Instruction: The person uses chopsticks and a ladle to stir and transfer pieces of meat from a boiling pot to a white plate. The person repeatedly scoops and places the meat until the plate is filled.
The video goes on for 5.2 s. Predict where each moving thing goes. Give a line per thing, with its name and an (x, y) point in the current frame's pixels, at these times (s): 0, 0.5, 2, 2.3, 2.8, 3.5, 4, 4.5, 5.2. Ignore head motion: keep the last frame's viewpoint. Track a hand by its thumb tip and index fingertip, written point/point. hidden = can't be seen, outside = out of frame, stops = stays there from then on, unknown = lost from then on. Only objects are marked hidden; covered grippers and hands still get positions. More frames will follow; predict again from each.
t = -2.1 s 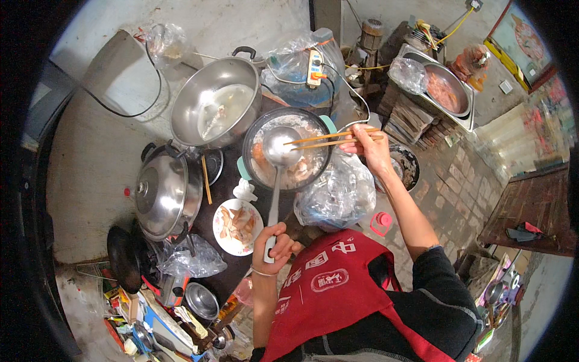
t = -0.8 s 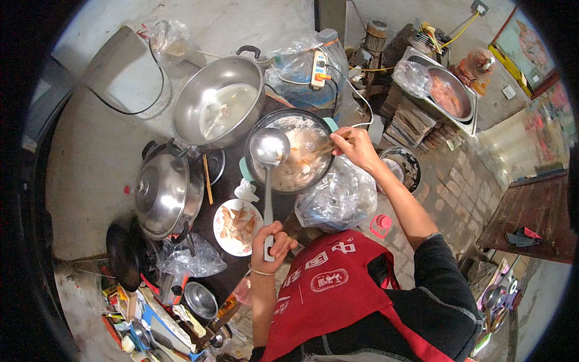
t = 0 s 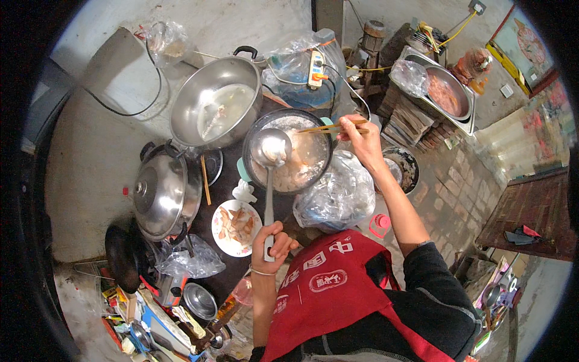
steel ladle: (271, 169) (265, 172) (262, 176) (262, 174) (259, 176) (261, 177) (272, 175) (263, 177) (267, 177)
pair of wooden chopsticks: (331, 128) (318, 147) (332, 143) (332, 149) (317, 148) (334, 144) (313, 147) (319, 124) (327, 125)
right hand: (342, 120)/(340, 123) (324, 134)/(326, 137) (345, 138)/(345, 139) (339, 142)/(339, 145) (326, 141)/(325, 146) (349, 133)/(345, 136) (329, 141)/(326, 142) (323, 114)/(322, 118) (349, 110)/(342, 116)

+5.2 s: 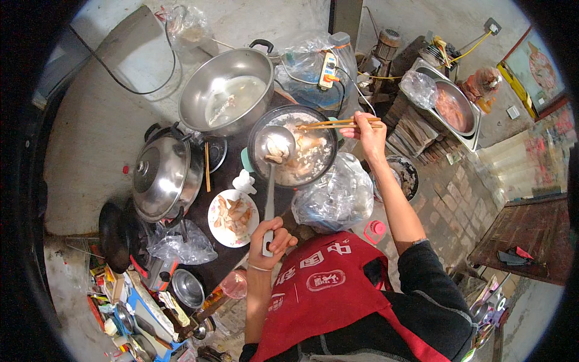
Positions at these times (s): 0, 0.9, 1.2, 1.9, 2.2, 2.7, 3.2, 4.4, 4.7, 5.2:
steel ladle: (272, 167) (257, 172) (265, 169) (260, 166) (261, 168) (259, 170) (258, 171) (254, 175) (256, 173) (267, 169)
pair of wooden chopsticks: (337, 124) (330, 115) (330, 119) (323, 161) (317, 160) (313, 153) (318, 147) (330, 157) (321, 164) (317, 160)
left hand: (274, 219)/(274, 229) (261, 225)/(263, 234) (267, 219)/(268, 229) (264, 219)/(265, 229) (266, 220)/(267, 230) (265, 222)/(266, 231) (264, 223)/(264, 233) (263, 225)/(261, 236) (264, 225)/(263, 237) (277, 216)/(277, 228)
right hand: (359, 112)/(352, 117) (342, 106)/(337, 109) (351, 109)/(344, 112) (330, 156)/(329, 158) (327, 156)/(329, 157) (320, 149)/(321, 150) (324, 138)/(322, 142) (348, 142)/(344, 146) (329, 168)/(331, 166) (324, 180)/(326, 175)

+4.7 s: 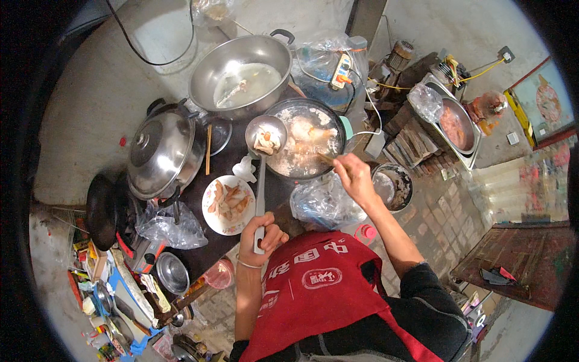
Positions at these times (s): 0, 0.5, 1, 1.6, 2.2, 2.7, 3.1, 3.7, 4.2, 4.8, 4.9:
steel ladle: (263, 160) (274, 158) (285, 159) (281, 159) (285, 159) (283, 151) (276, 159) (220, 222) (197, 220) (215, 179) (221, 177)
pair of wooden chopsticks: (327, 160) (325, 156) (307, 148) (336, 146) (325, 152) (329, 148) (325, 150) (245, 199) (241, 196) (306, 151) (313, 153)
left hand: (264, 215)/(264, 227) (279, 207)/(278, 219) (282, 209)/(280, 220) (277, 216)/(275, 227) (287, 212)/(282, 229) (291, 214)/(291, 230) (280, 218)/(279, 234) (246, 267)/(252, 284) (231, 279)/(236, 287) (236, 259)/(240, 265) (241, 257)/(244, 269)
right hand: (335, 165)/(337, 163) (329, 177)/(332, 172) (318, 172)/(319, 165) (363, 145)/(356, 145) (339, 152)/(336, 152) (350, 148)/(343, 147) (342, 148)/(337, 147) (251, 195)/(250, 196) (251, 198)/(252, 195) (313, 154)/(314, 153) (317, 154)/(318, 153)

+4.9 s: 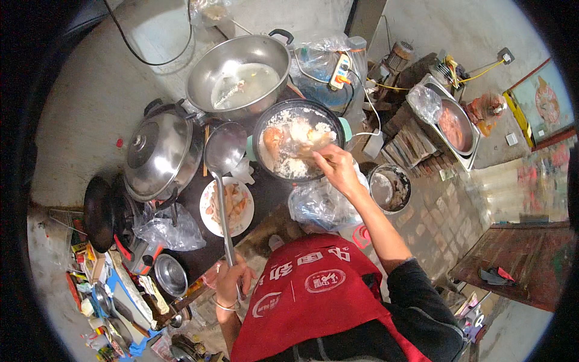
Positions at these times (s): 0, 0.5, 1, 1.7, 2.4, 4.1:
steel ladle: (219, 179) (230, 175) (250, 169) (261, 165) (259, 165) (226, 166)
pair of wooden chopsticks: (312, 155) (338, 154) (342, 151) (351, 155) (349, 150) (330, 165)
left hand: (240, 261)/(243, 272) (249, 256)/(252, 261) (263, 248)/(264, 257) (268, 237)/(267, 246) (269, 238)/(268, 247) (238, 253)/(240, 260)
right hand: (316, 156)/(317, 155) (353, 145)/(352, 148) (349, 141)/(346, 146) (376, 152)/(370, 155) (376, 153)/(370, 154) (341, 163)/(338, 165)

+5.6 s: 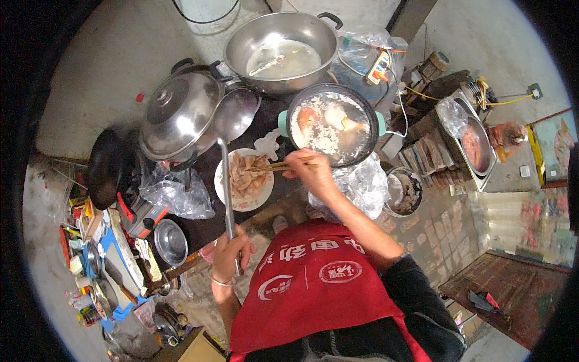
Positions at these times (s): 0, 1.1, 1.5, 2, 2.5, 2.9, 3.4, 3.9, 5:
steel ladle: (223, 149) (273, 123) (255, 131) (271, 133) (266, 134) (279, 136) (279, 135) (271, 132) (262, 138)
pair of wooden chopsticks: (280, 166) (346, 138) (330, 126) (343, 123) (349, 124) (387, 142) (390, 148) (349, 107) (338, 107)
orange-brown chunk of meat: (308, 118) (308, 118) (313, 113) (325, 108) (334, 107) (334, 110) stops
left hand: (241, 235)/(243, 242) (269, 206)/(269, 215) (261, 214)/(261, 224) (271, 214)/(272, 220) (269, 212)/(269, 222) (277, 210)/(278, 221) (277, 209)/(278, 220) (273, 211)/(274, 220) (271, 216)/(273, 225)
right hand: (290, 157)/(287, 161) (364, 139)/(359, 140) (338, 130)/(339, 131) (350, 132)/(352, 131) (361, 133)/(362, 132) (408, 142)/(402, 142) (412, 148)/(405, 148) (353, 108)/(352, 107) (343, 105)/(340, 107)

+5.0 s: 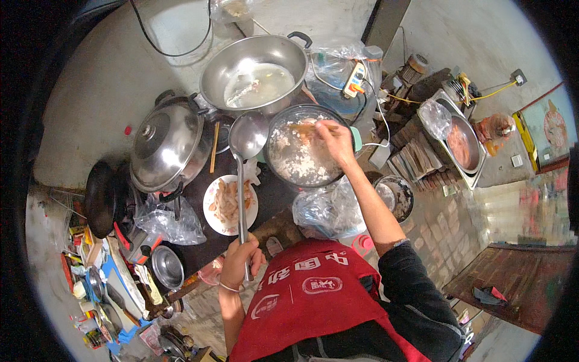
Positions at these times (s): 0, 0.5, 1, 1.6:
steel ladle: (240, 167) (243, 163) (253, 160) (273, 157)
pair of wooden chopsticks: (314, 128) (369, 147) (341, 157) (351, 151)
left hand: (253, 240)/(257, 248) (252, 240)/(255, 246) (256, 238)/(258, 244) (274, 227)/(275, 236)
right hand: (319, 125)/(317, 127) (395, 145)/(387, 147) (346, 167)/(348, 166) (370, 148)/(364, 151)

